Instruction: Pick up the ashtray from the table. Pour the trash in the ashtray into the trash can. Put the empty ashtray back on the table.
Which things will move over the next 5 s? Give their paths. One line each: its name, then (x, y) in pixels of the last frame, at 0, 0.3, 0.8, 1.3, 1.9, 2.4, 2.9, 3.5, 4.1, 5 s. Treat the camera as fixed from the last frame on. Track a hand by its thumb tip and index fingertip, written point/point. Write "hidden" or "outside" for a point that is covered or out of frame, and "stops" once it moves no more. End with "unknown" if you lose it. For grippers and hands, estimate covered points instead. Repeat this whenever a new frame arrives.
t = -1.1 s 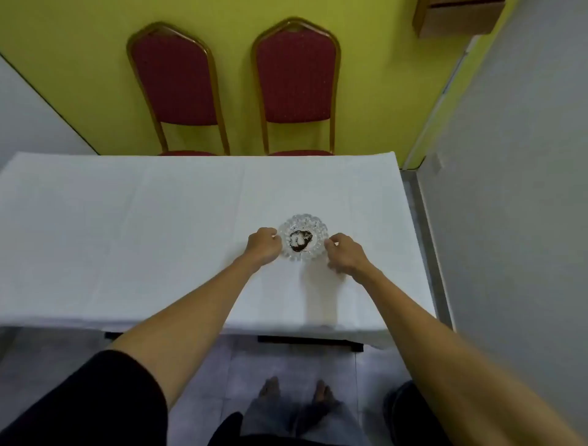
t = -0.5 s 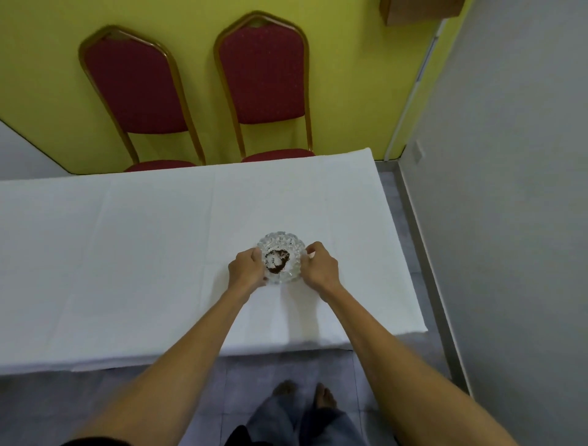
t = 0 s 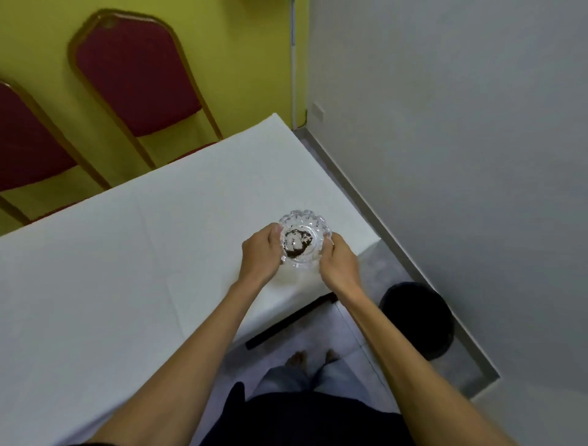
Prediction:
clear glass ashtray: (302, 238) (389, 278) (451, 347) (410, 327) (403, 316) (406, 315) (397, 312) (396, 312) (406, 317) (434, 329)
left hand: (273, 227)/(279, 244) (362, 258)/(365, 274) (434, 318)/(432, 333) (405, 309)/(401, 315) (401, 299)/(393, 304) (395, 293)/(396, 291) (391, 299)/(391, 286) (391, 300)/(392, 288) (403, 304)/(400, 293) (424, 311)/(428, 306)
right hand: (329, 234)/(321, 242) (420, 283)/(404, 289) (479, 363)/(466, 357) (426, 333)/(426, 330) (400, 328)/(405, 324) (414, 319)/(410, 321) (406, 315)/(399, 319) (406, 316)/(399, 318) (403, 321)/(405, 319) (455, 340)/(448, 332)

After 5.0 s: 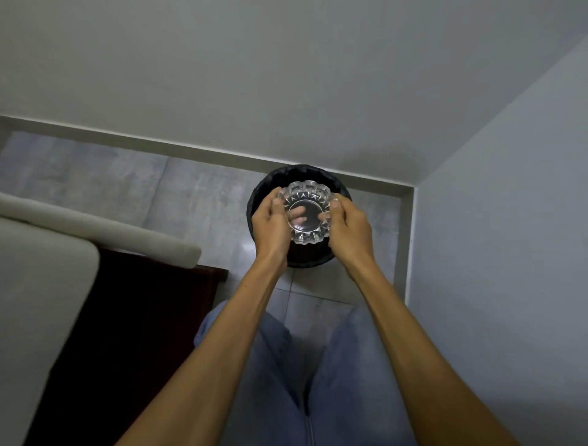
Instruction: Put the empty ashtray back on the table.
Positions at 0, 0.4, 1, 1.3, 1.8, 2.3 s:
clear glass ashtray: (307, 212) (239, 201) hidden hidden hidden hidden
left hand: (276, 201)/(280, 191) (165, 191)/(191, 172) unknown
right hand: (338, 200)/(325, 198) (308, 149)/(280, 157) unknown

